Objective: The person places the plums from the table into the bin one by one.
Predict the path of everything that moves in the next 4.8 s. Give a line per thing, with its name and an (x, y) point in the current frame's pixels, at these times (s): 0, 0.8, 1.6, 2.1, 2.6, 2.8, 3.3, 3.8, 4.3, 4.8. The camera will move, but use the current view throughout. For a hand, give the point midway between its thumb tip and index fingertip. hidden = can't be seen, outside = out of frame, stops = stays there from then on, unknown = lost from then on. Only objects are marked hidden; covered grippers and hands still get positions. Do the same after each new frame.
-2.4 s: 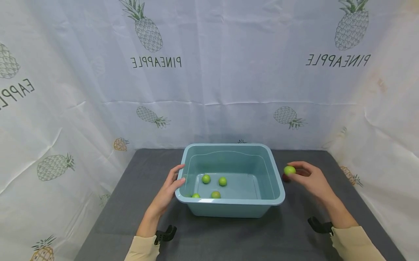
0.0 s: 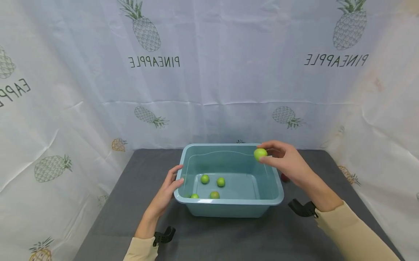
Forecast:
green plum: (261, 154) (243, 143) (228, 144) (220, 149) (215, 156) (213, 159) (212, 167) (212, 168) (205, 196) (205, 196)
right hand: (259, 155) (242, 143) (227, 144) (218, 150) (212, 157) (211, 160) (210, 168) (210, 168) (211, 159) (215, 145)

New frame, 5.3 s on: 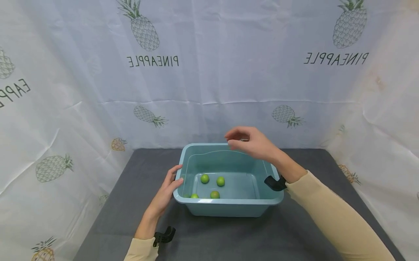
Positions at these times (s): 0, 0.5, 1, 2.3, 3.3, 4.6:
right hand: (227, 141) (245, 140) (260, 142) (285, 156) (290, 163) (287, 177)

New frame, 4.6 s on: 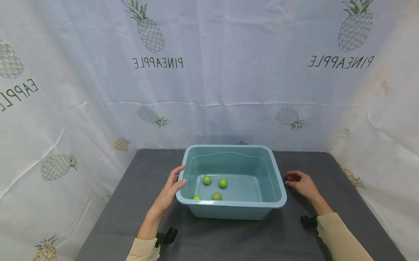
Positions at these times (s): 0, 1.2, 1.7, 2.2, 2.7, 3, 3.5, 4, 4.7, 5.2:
dark red plum: (288, 178) (287, 175) (286, 176) (286, 175) (288, 171) (290, 168) (286, 160) (281, 152) (274, 146) (262, 142)
right hand: (290, 180) (287, 176) (286, 175) (288, 174) (290, 171) (291, 167) (285, 160) (280, 152) (273, 145) (261, 141)

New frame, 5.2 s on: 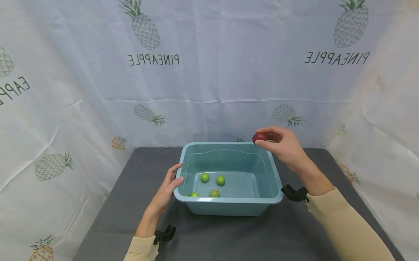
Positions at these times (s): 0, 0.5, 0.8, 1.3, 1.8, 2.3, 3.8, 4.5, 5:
dark red plum: (259, 138) (246, 137) (240, 136) (231, 138) (221, 149) (217, 151) (210, 162) (231, 191) (231, 191)
right hand: (258, 138) (245, 135) (240, 134) (230, 137) (220, 148) (216, 151) (207, 164) (208, 159) (217, 141)

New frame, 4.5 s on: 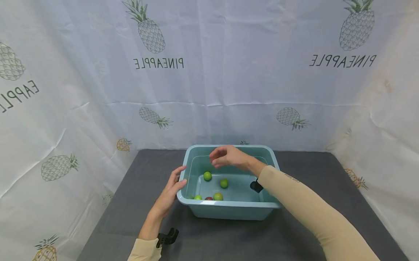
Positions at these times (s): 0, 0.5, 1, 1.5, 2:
right hand: (211, 161) (220, 144) (237, 144) (259, 149) (273, 158)

